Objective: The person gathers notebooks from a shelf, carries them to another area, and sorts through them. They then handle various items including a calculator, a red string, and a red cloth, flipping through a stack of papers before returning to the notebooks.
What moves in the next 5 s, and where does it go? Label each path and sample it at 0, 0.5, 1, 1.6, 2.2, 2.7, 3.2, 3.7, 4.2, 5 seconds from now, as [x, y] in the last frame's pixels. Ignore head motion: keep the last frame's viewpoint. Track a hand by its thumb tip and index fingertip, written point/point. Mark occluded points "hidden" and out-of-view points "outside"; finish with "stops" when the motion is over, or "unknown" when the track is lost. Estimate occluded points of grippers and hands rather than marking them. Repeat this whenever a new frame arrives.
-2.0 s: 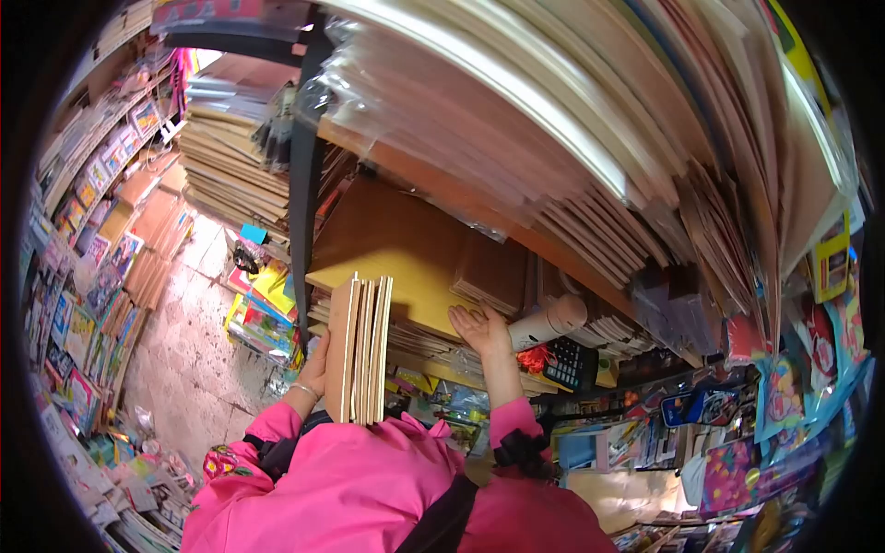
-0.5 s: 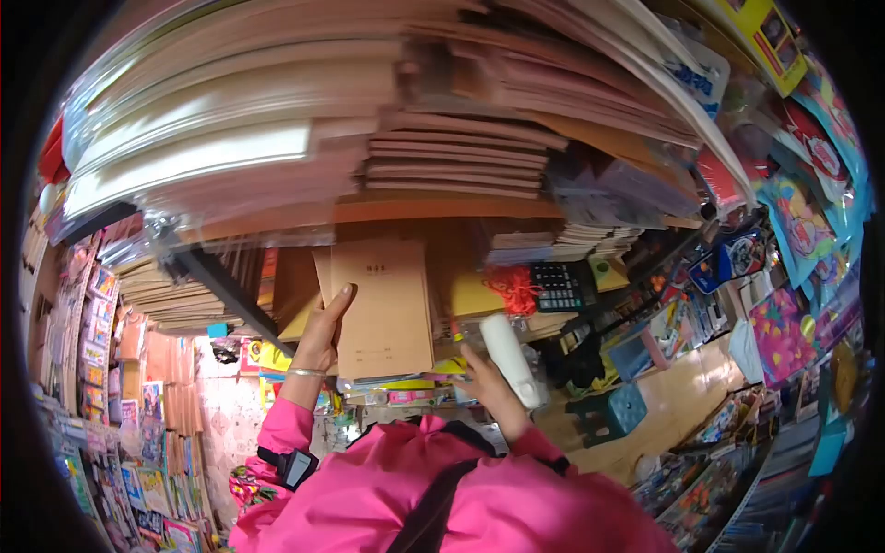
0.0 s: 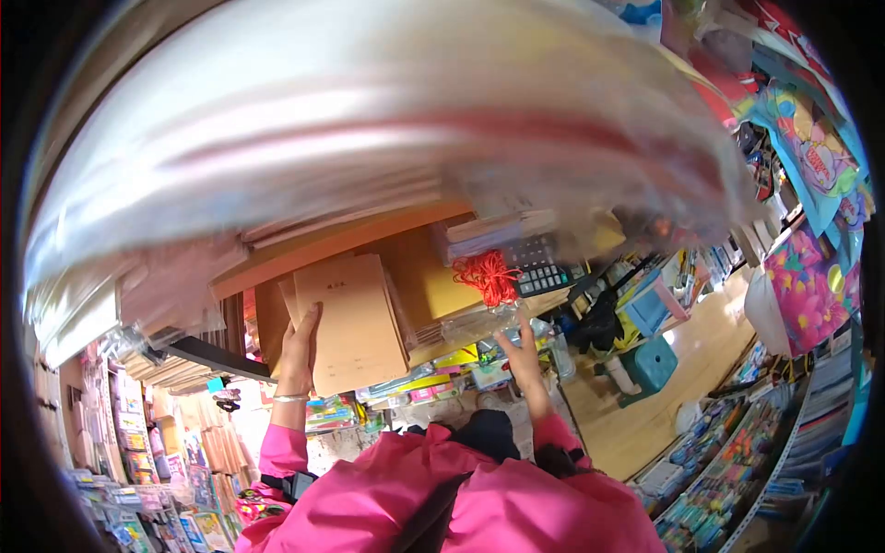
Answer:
stack of loose brown notebooks: [351, 324] [357, 326] [376, 403] [475, 429] [600, 458] [635, 386] [672, 373] [735, 391] [764, 364] [783, 278]
plastic-wrapped pack of brown notebooks: [398, 307] [389, 291] [387, 331] [574, 386] [667, 448] [696, 374] [722, 352] [773, 361] [795, 337] [807, 258]
white bottle: [585, 414] [614, 432] [614, 432] [614, 432] [614, 432] [614, 432] [614, 432] hidden hidden hidden
left hand: [312, 308]/[319, 301] [313, 331]/[330, 325] [330, 393]/[354, 393] [449, 420]/[452, 407] [604, 438]/[599, 432] [635, 378]/[634, 373] [674, 358]/[664, 358] [734, 384]/[729, 381] [759, 345]/[757, 354] [776, 262]/[780, 266]
right hand: [498, 333]/[519, 310] [374, 317]/[402, 299] [411, 383]/[432, 363] [586, 422]/[570, 407] [665, 467]/[652, 464] [699, 391]/[684, 393] [726, 367]/[714, 370] [776, 375]/[769, 376] [797, 350]/[792, 351] [811, 265]/[807, 264]

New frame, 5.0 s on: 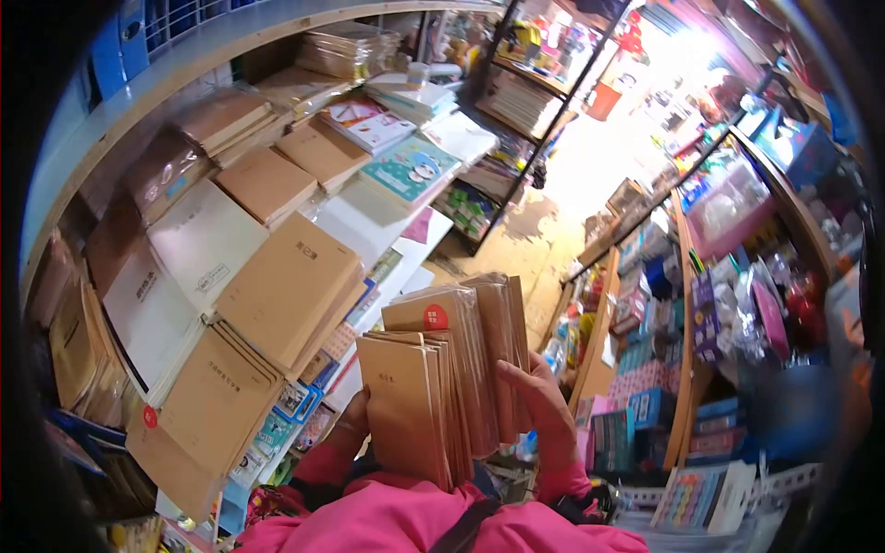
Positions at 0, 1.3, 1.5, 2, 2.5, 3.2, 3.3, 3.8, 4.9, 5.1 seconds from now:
stack of loose brown notebooks: [411, 408] [434, 261] [392, 223] [357, 201] [349, 220] [343, 205] [344, 205] [343, 213] [360, 200] [360, 202]
plastic-wrapped pack of brown notebooks: [467, 353] [522, 235] [520, 234] [503, 235] [497, 191] [497, 189] stops
left hand: [364, 383]/[391, 378] [419, 218]/[423, 230] [402, 167]/[401, 190] [370, 153]/[369, 174] [346, 172]/[349, 185] [346, 165]/[342, 183] [347, 169]/[346, 187] [348, 173]/[347, 188] [337, 179]/[334, 186] [332, 178]/[329, 185]
right hand: [501, 362]/[494, 347] [562, 220]/[543, 225] [557, 222]/[540, 226] [537, 225]/[523, 231] [530, 188]/[516, 192] [528, 184]/[513, 189] [528, 184]/[515, 189] [528, 174]/[517, 180] stops

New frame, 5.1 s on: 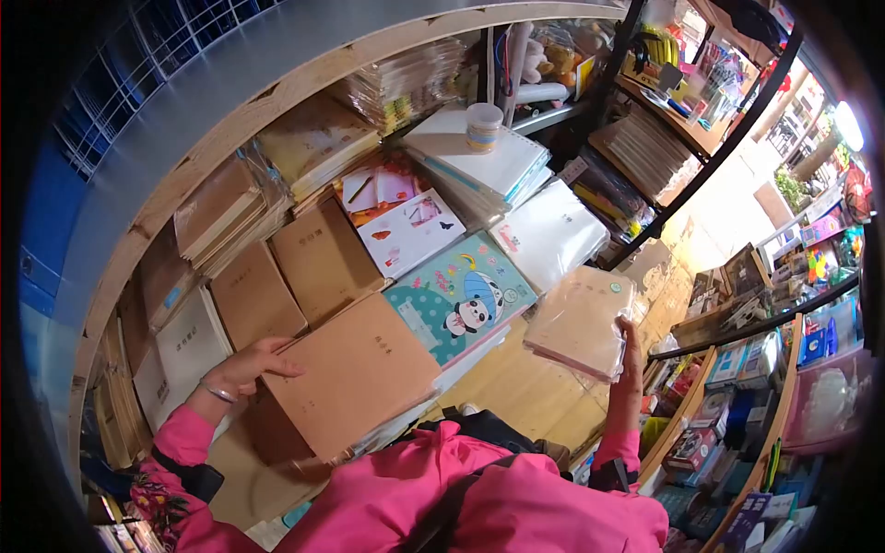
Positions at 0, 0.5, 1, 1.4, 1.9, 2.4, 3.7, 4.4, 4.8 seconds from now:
stack of loose brown notebooks: [354, 375] [355, 368] [354, 368] [355, 352] [349, 355] [349, 358] [349, 358] [339, 341] [347, 354]
plastic-wrapped pack of brown notebooks: [581, 322] [583, 316] [594, 313] [593, 315] [594, 317] hidden hidden [581, 328] [586, 357]
left hand: [302, 370]/[312, 352] [302, 364]/[311, 343] [303, 380]/[289, 339] [342, 432]/[336, 349] [342, 452]/[282, 383] [361, 480]/[363, 465] [351, 456]/[346, 425] [403, 412]/[419, 395] [373, 320]/[356, 266]

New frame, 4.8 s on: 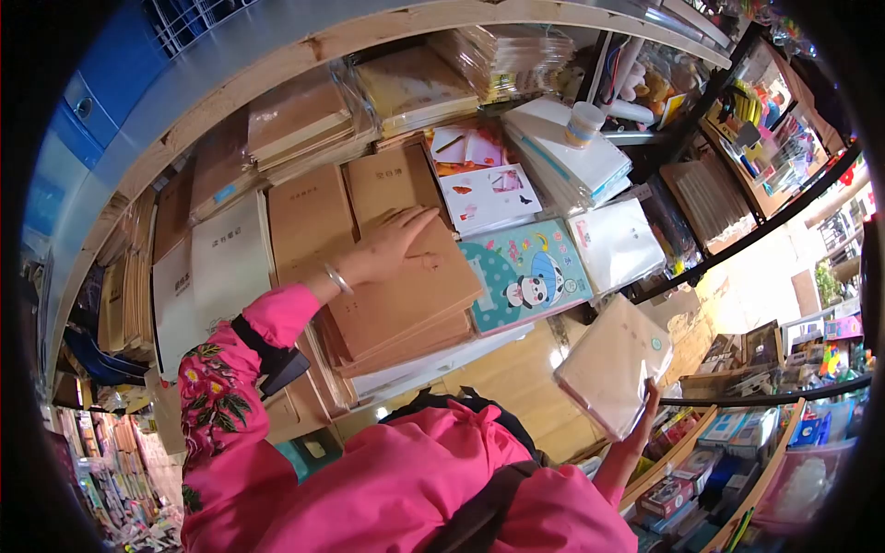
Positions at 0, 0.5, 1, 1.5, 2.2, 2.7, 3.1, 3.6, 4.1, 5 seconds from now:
stack of loose brown notebooks: [401, 290] [391, 314] [391, 314] hidden hidden hidden hidden hidden hidden hidden
plastic-wrapped pack of brown notebooks: [614, 365] [554, 342] [365, 290] [380, 299] stops
small plastic jar with white lid: [584, 124] [584, 124] [584, 124] [584, 124] [584, 124] [584, 124] [584, 124] [584, 124] [584, 124] [667, 167]
left hand: [437, 265]/[434, 210] [401, 249]/[413, 219] [357, 294]/[365, 232] [376, 288]/[356, 243] [378, 289]/[359, 237] [445, 309]/[432, 239] [561, 325]/[559, 268] [560, 309]/[554, 258] [566, 304]/[552, 258] [578, 303]/[557, 261]
right hand: [653, 382]/[640, 373] [616, 359]/[599, 350] [400, 362]/[390, 366] [460, 336]/[446, 343] [633, 308]/[630, 306] [659, 243]/[647, 244] [647, 225]/[635, 225] [650, 230]/[640, 224] [611, 173]/[614, 147] [686, 184]/[661, 123]

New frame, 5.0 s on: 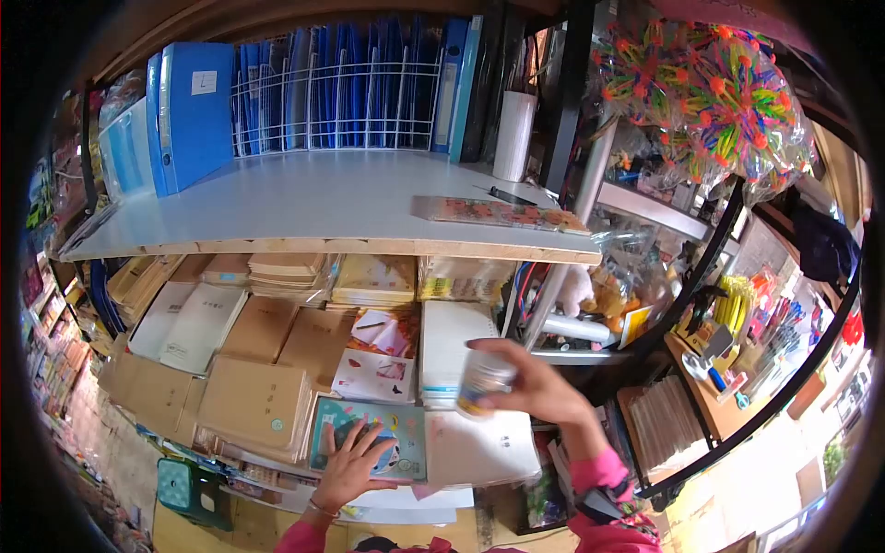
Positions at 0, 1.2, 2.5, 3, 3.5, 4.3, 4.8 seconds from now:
small plastic jar with white lid: [485, 383] [521, 166] [521, 166] [521, 166] [521, 166] hidden hidden
left hand: [400, 487]/[393, 445] [394, 484]/[390, 442] [363, 455]/[357, 434] [273, 477]/[257, 466] [201, 441]/[177, 416] [149, 419]/[151, 430] [162, 450]/[173, 446]
right hand: [486, 401]/[484, 337] [494, 405]/[493, 372] [516, 436]/[525, 429] [550, 458]/[553, 450] [486, 501]/[485, 492] [368, 536]/[368, 534] [347, 520]/[365, 505]

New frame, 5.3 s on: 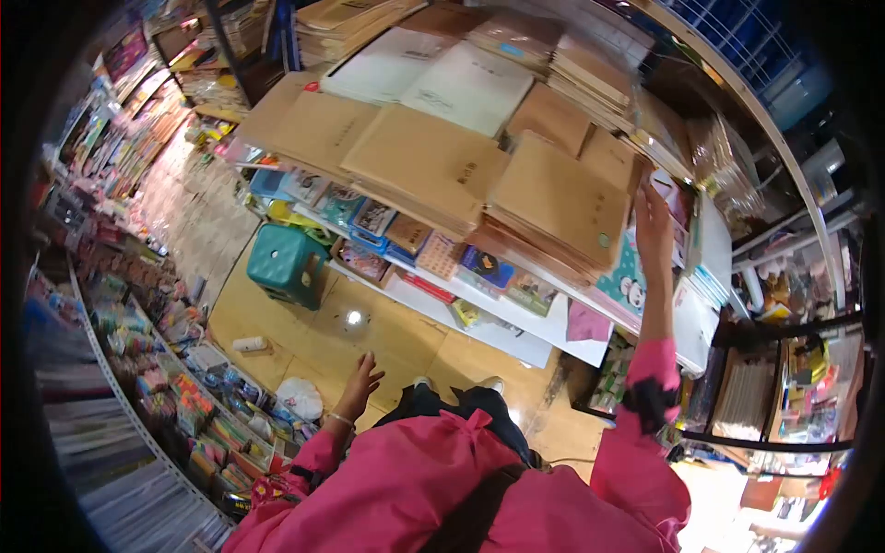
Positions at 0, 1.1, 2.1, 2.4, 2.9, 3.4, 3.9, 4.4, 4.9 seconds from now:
left hand: [367, 354]/[367, 354] [341, 430]/[349, 433] [237, 388]/[246, 394] [187, 350]/[195, 354] [179, 324]/[183, 329] [157, 242]/[161, 247] [152, 272]/[156, 277] [157, 274]/[163, 281] [151, 173]/[152, 176]
right hand: [639, 197]/[643, 189] [361, 324]/[361, 302] [295, 176]/[309, 175] [300, 176]/[315, 175] [306, 184]/[318, 183] [278, 214]/[290, 214] [195, 247]/[212, 247] [186, 184]/[196, 183] [188, 67]/[195, 70]

